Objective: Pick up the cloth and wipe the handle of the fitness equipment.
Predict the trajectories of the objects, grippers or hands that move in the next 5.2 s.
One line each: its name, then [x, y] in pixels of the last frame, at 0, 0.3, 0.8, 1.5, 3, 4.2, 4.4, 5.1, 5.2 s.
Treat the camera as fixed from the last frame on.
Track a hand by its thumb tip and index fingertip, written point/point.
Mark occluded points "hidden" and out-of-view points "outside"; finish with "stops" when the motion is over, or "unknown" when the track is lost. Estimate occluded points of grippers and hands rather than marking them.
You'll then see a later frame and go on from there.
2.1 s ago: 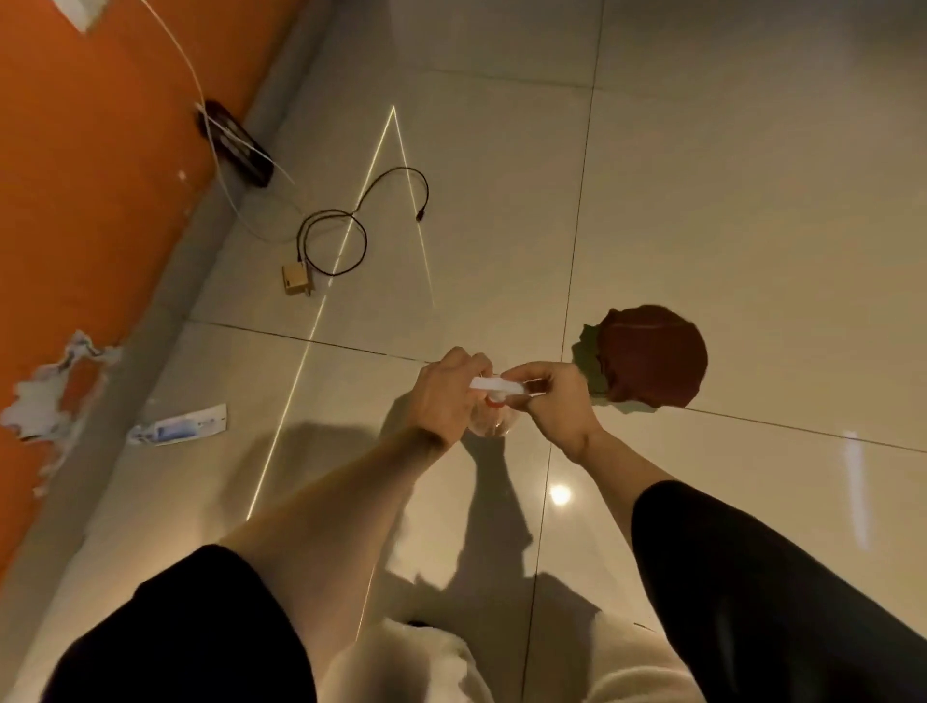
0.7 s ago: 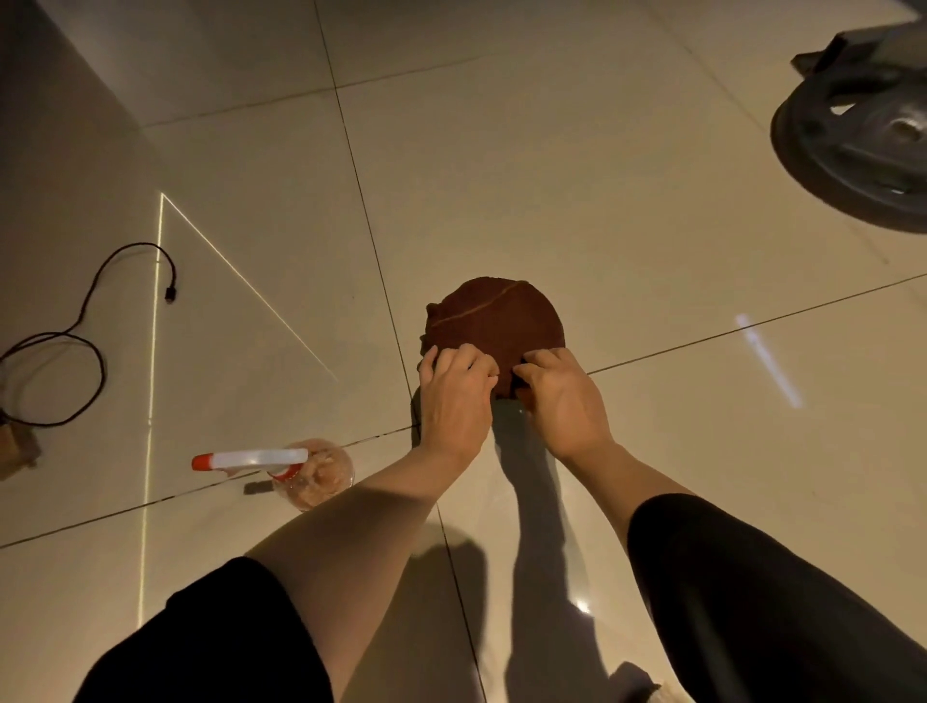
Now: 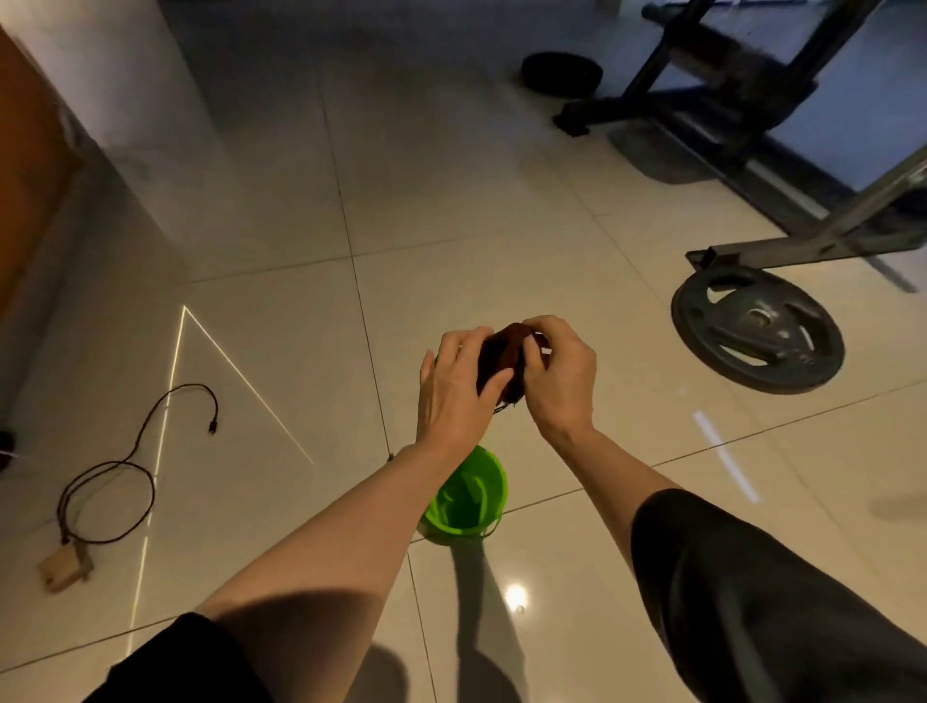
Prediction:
reddish-brown cloth: [507, 359] [882, 74] hidden hidden hidden hidden hidden hidden hidden
left hand: [502, 366]/[492, 336] [711, 171]/[739, 162] unknown
right hand: [533, 340]/[518, 329] [768, 187]/[750, 84] unknown

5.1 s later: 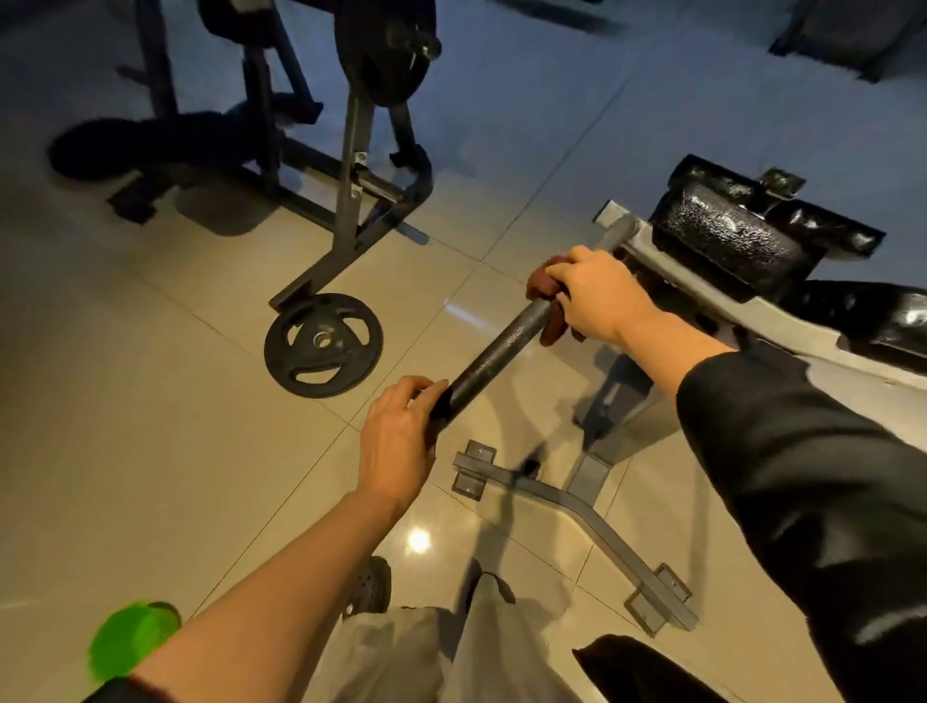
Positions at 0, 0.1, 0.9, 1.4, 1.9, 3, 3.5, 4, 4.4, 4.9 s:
reddish-brown cloth: [549, 291] [538, 314] [485, 364] [449, 379] [443, 399] [521, 287] [520, 226] [566, 253] [527, 292] [495, 319]
left hand: [436, 438]/[441, 389] [428, 451]/[435, 402] [413, 476]/[432, 415] [400, 459]/[416, 407] [399, 428]/[429, 384] [522, 296]/[534, 259] [501, 192]/[506, 180] [559, 264]/[575, 247] [523, 305]/[535, 285] [491, 336]/[504, 322]
right hand: [555, 302]/[547, 284] [540, 333]/[524, 308] [492, 409]/[473, 364] [454, 390]/[468, 362] [464, 406]/[472, 377] [535, 299]/[520, 271] [540, 301]/[577, 278] [539, 317]/[572, 286] [535, 316]/[574, 284] [471, 386]/[522, 340]

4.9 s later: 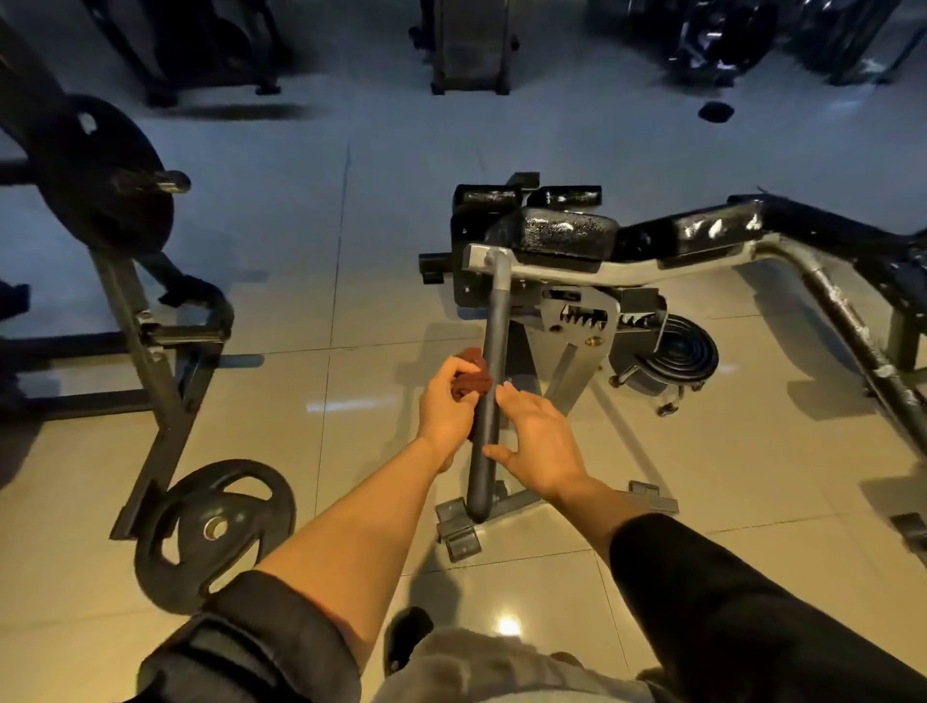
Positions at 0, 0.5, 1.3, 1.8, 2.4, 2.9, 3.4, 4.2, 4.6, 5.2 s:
reddish-brown cloth: [471, 380] [463, 481] [547, 318] [532, 366] [518, 304] [522, 313] [521, 331] [516, 448] [507, 464] [513, 459]
left hand: [473, 395]/[483, 377] [460, 497]/[473, 475] [526, 319]/[548, 290] [509, 370]/[515, 338] [490, 385]/[496, 327] [477, 397]/[498, 338] [475, 394]/[493, 334] [474, 482]/[481, 428] [465, 504]/[476, 444] [459, 508]/[473, 470]
right hand: [484, 446]/[496, 382] [484, 474]/[494, 407] [563, 338]/[567, 330] [523, 362]/[533, 335] [509, 315]/[515, 286] [519, 322]/[514, 290] [526, 339]/[516, 309] [518, 462]/[507, 414] [507, 495]/[495, 450] [509, 480]/[503, 435]

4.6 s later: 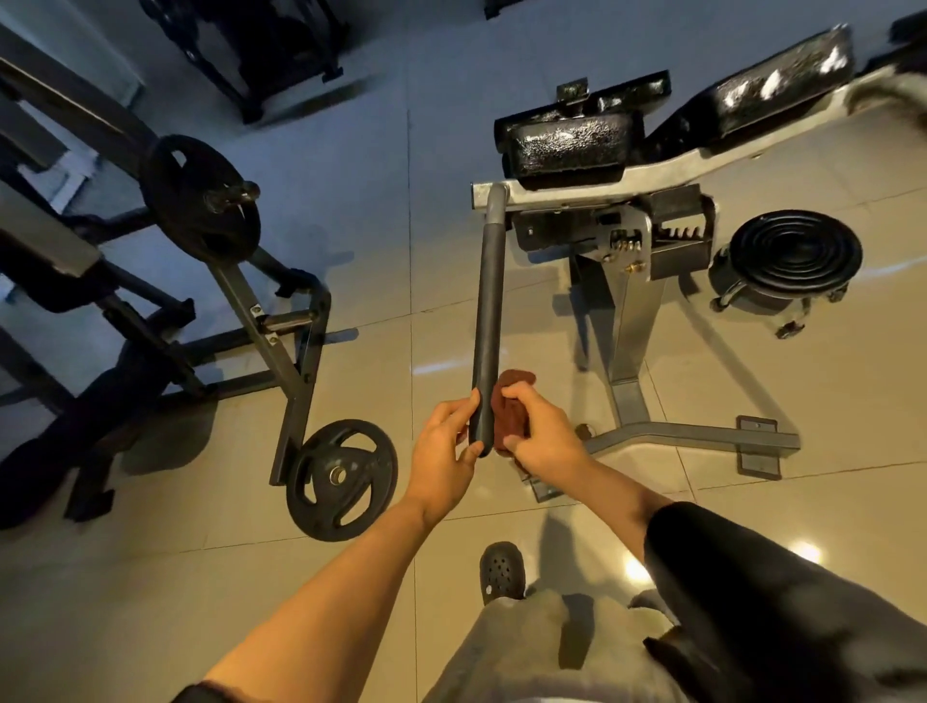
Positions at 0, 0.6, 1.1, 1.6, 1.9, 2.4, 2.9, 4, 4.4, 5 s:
reddish-brown cloth: [510, 409] [511, 403] [495, 404] [571, 382] [848, 274] outside outside outside outside outside
left hand: [472, 448]/[477, 391] [465, 452]/[476, 416] [474, 463]/[476, 428] [528, 388]/[533, 354] [787, 313]/[814, 266] outside [865, 141]/outside [875, 137]/outside [873, 130]/outside [870, 141]/outside
right hand: [511, 438]/[496, 396] [511, 423]/[497, 381] [494, 425]/[481, 392] [574, 399]/[559, 366] [835, 290]/[835, 253] outside outside outside outside outside

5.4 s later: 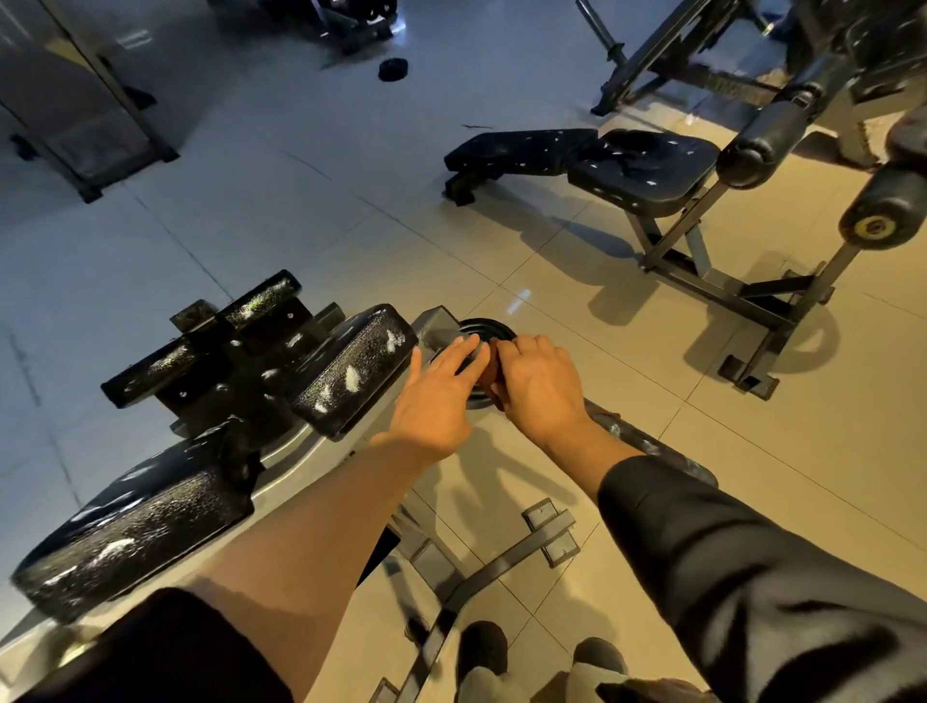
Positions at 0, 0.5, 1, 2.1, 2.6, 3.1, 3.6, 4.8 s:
reddish-brown cloth: [494, 368] [489, 369] [500, 380] [626, 462] [619, 450] [664, 477] [682, 490] [502, 382]
left hand: [451, 400]/[482, 332] [449, 403]/[480, 332] [462, 404]/[479, 330] [522, 454]/[564, 382] [530, 463]/[565, 386] [529, 466]/[563, 385] [525, 461]/[565, 387] [450, 416]/[480, 343]
right hand: [501, 380]/[501, 336] [489, 375]/[489, 337] [507, 387]/[509, 350] [642, 468]/[641, 423] [640, 461]/[650, 411] [667, 486]/[678, 447] [693, 513]/[707, 456] [509, 390]/[510, 337]

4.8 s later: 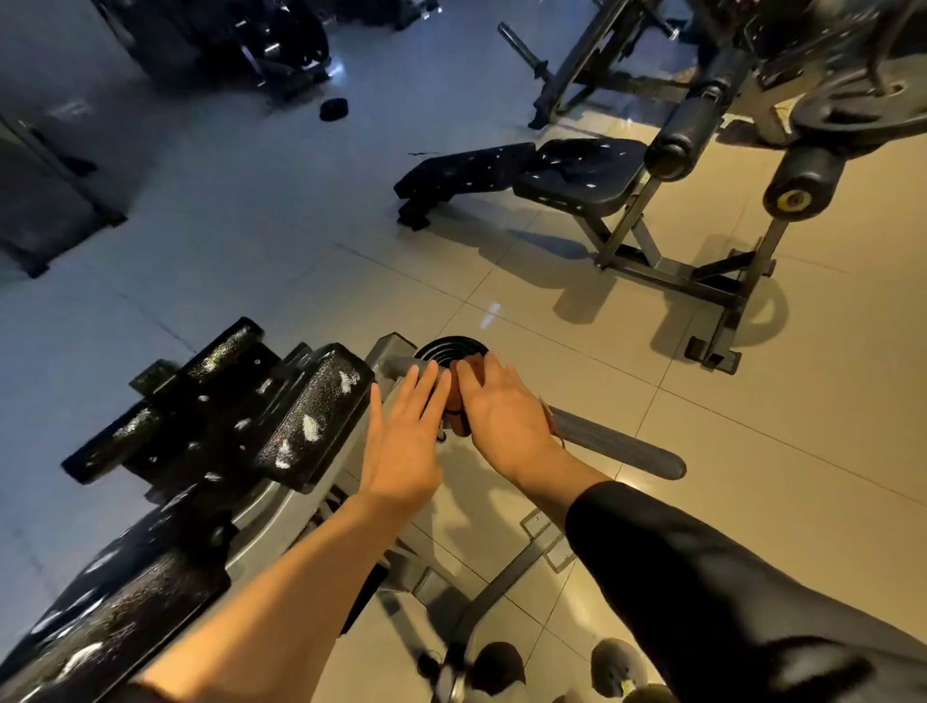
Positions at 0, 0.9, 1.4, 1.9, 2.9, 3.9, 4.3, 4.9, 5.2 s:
reddish-brown cloth: [463, 394] [466, 385] [586, 438] [654, 456] [419, 424] [550, 425] [544, 425] [683, 485] [672, 473]
left hand: [418, 436]/[435, 359] [428, 432]/[438, 356] [454, 428]/[467, 356] [617, 459]/[609, 397] [390, 402]/[387, 387] [550, 452]/[555, 391] [519, 440]/[551, 382] [672, 493]/[693, 446] [636, 514]/[666, 463]
right hand: [472, 401]/[465, 349] [473, 409]/[467, 348] [604, 462]/[593, 406] [658, 467]/[661, 409] [518, 406]/[519, 376] [563, 443]/[562, 417] [644, 467]/[644, 438] [690, 504]/[678, 468] [699, 498]/[700, 447]

